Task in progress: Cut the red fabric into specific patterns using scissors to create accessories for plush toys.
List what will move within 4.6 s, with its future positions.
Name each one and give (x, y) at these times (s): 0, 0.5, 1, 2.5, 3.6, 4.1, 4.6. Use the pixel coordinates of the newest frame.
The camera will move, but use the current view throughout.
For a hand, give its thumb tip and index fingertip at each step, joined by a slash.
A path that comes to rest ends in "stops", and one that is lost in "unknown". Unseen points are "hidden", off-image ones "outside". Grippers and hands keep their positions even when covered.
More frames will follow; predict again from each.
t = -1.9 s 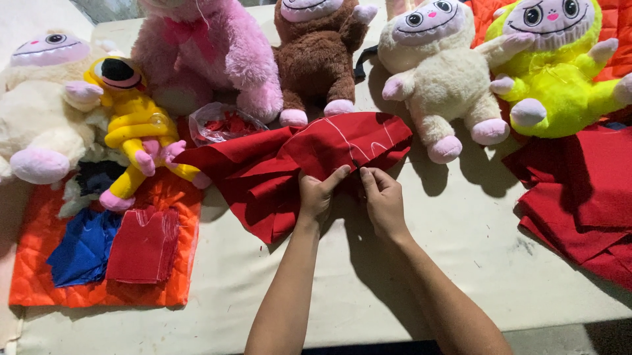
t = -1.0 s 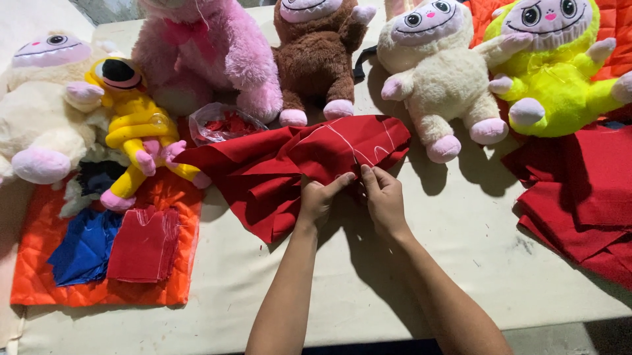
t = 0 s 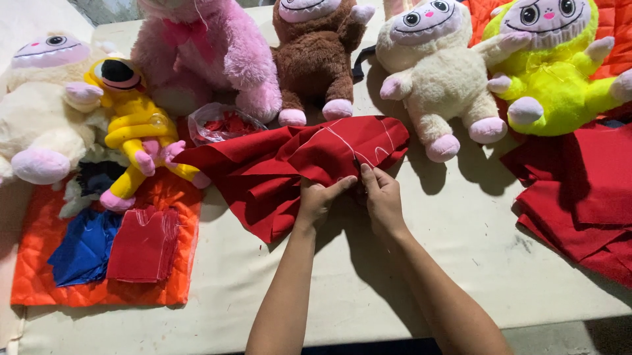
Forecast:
small black scissors: (358, 168) (359, 166) (360, 165) (355, 175) (398, 167) (396, 166) (373, 172)
left hand: (361, 181)/(346, 164) (359, 181)/(350, 180) (361, 183)/(351, 185) (348, 174)/(339, 173) (328, 155)/(325, 146) (349, 181)/(335, 149) (335, 157)/(320, 146)
right hand: (365, 166)/(360, 188) (365, 165)/(359, 186) (364, 162)/(355, 177) (356, 168)/(357, 183) (385, 158)/(371, 150) (381, 158)/(368, 148) (383, 155)/(362, 166)

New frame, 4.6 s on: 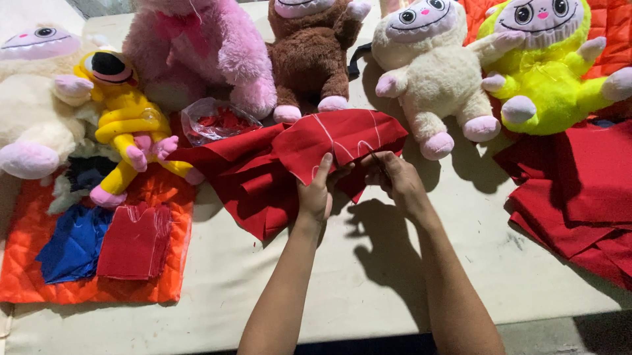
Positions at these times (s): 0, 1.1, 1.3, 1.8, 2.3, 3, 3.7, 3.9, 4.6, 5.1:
small black scissors: (373, 169) (359, 179) (358, 178) (358, 178) (356, 175) (355, 172) (355, 172) (354, 171) stops
left hand: (335, 154)/(320, 142) (347, 162)/(325, 144) (347, 163)/(325, 146) (348, 164)/(326, 147) (349, 166)/(328, 148) (352, 167)/(333, 152) (352, 167)/(336, 156) (352, 164)/(338, 158) (353, 170)/(335, 175) (354, 172)/(336, 178)
right hand: (384, 151)/(362, 163) (359, 167)/(348, 174) (359, 168)/(348, 174) (359, 168)/(349, 176) (358, 167)/(347, 174) (353, 164)/(349, 171) (352, 161)/(348, 169) (351, 160)/(349, 170) stops

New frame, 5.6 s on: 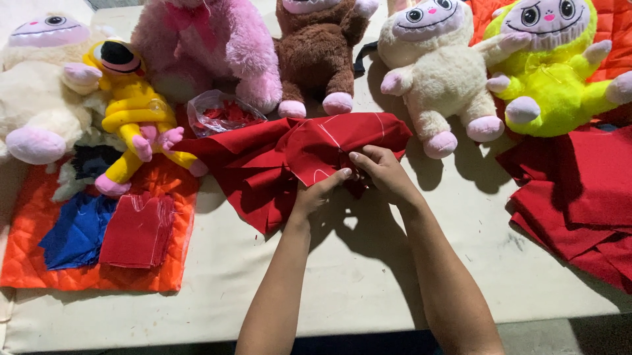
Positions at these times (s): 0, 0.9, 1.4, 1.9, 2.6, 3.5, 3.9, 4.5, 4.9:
large red fabric with chalk lines: (289, 161) (290, 160) (291, 160) (292, 160) (300, 160) (307, 165) (311, 160) (305, 156) (304, 160)
small black scissors: (354, 165) (356, 163) (376, 159) (380, 159) (378, 152) (381, 155) (388, 153) (360, 161) (353, 159)
left hand: (361, 166)/(342, 175) (364, 169)/(346, 167) (362, 173)/(344, 164) (357, 176)/(350, 173) (247, 115)/(257, 117) (254, 129)/(255, 131) (295, 150)/(290, 168) (308, 159)/(302, 152) (318, 156)/(309, 143)
right hand: (350, 155)/(358, 169) (353, 154)/(354, 165) (359, 167)/(358, 163) (361, 170)/(362, 166) (360, 161)/(359, 160) (361, 158)/(360, 159) (370, 148)/(369, 149) (342, 160)/(341, 160) (359, 147)/(342, 166)

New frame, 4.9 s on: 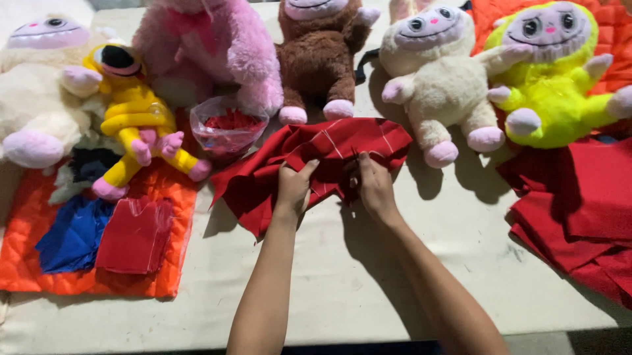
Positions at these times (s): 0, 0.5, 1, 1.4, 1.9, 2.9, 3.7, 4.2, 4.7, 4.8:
large red fabric with chalk lines: (308, 163) (299, 161) (305, 159) (303, 159) (303, 160) (298, 163) (300, 162) (295, 164) stops
small black scissors: (357, 163) (350, 178) (351, 174) (349, 171) (347, 168) (343, 164) (343, 160) (340, 157) stops
left hand: (322, 159)/(314, 145) (335, 159)/(321, 146) (343, 162)/(328, 148) (344, 163)/(329, 148) (345, 166)/(327, 148) (345, 170)/(326, 150) (343, 171)/(325, 149) stops
right hand: (365, 150)/(346, 169) (351, 168)/(350, 192) (351, 162)/(351, 185) (350, 162)/(352, 185) (348, 159)/(349, 183) (344, 153)/(349, 179) (342, 152)/(347, 175) (342, 149)/(350, 172) (339, 145)/(345, 168) (339, 145)/(345, 168)

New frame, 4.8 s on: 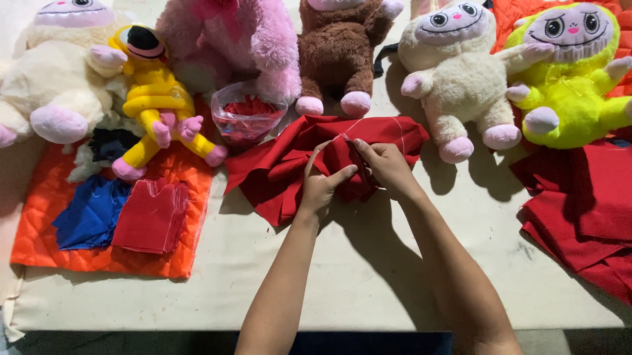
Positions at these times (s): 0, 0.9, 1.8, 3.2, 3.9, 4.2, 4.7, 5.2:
large red fabric with chalk lines: (315, 159) (316, 159) (316, 158) (296, 158) stops
small black scissors: (355, 150) (355, 144) (363, 146) (393, 121) (414, 129) (414, 124) (409, 134) (416, 129)
small red fabric piece with chalk curve: hidden hidden hidden (362, 171) (367, 164) (374, 162) (383, 173) (386, 156)
left hand: (360, 167)/(340, 141) (361, 169)/(343, 142) (362, 169)/(341, 141) (358, 153)/(357, 147) (372, 131)/(365, 157) (383, 152)/(381, 155) (383, 164)/(389, 146) (373, 152)/(376, 137)
right hand: (357, 141)/(361, 165) (355, 136)/(359, 157) (362, 135)/(369, 159) (386, 120)/(383, 137) (392, 146)/(394, 142) (395, 141)/(393, 138) (395, 142)/(387, 140) (404, 142)/(396, 141)

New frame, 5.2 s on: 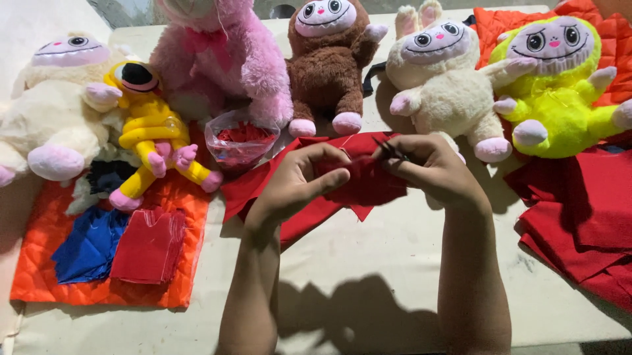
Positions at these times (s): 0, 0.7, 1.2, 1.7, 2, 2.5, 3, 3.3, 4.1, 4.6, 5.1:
small black scissors: (391, 150) (401, 141) (405, 122) (396, 140) (396, 138) (398, 135) (398, 136) (394, 135) (390, 139) (386, 144) (392, 128)
small red fabric piece with chalk curve: (363, 177) (362, 174) (354, 160) (357, 161) (356, 157) (355, 151) (353, 148) (351, 146) (350, 157) (342, 148) (347, 145)
left hand: (350, 175)/(353, 160) (357, 177)/(364, 166) (345, 156)/(352, 147) (348, 157)/(354, 145) (349, 153)/(352, 141) (348, 153)/(349, 143) (352, 149)/(351, 142) (346, 146)/(346, 139) (349, 150)/(349, 141) (327, 126)/(333, 120) (341, 145)/(338, 137)
right hand: (381, 163)/(373, 163) (378, 156)/(377, 150) (400, 127)/(386, 138) (377, 155)/(377, 152) (377, 153)/(375, 149) (379, 153)/(376, 143) (378, 149)/(376, 138) (378, 148)/(378, 141) (375, 152)/(371, 145) (371, 159)/(369, 152) (379, 141)/(375, 132)

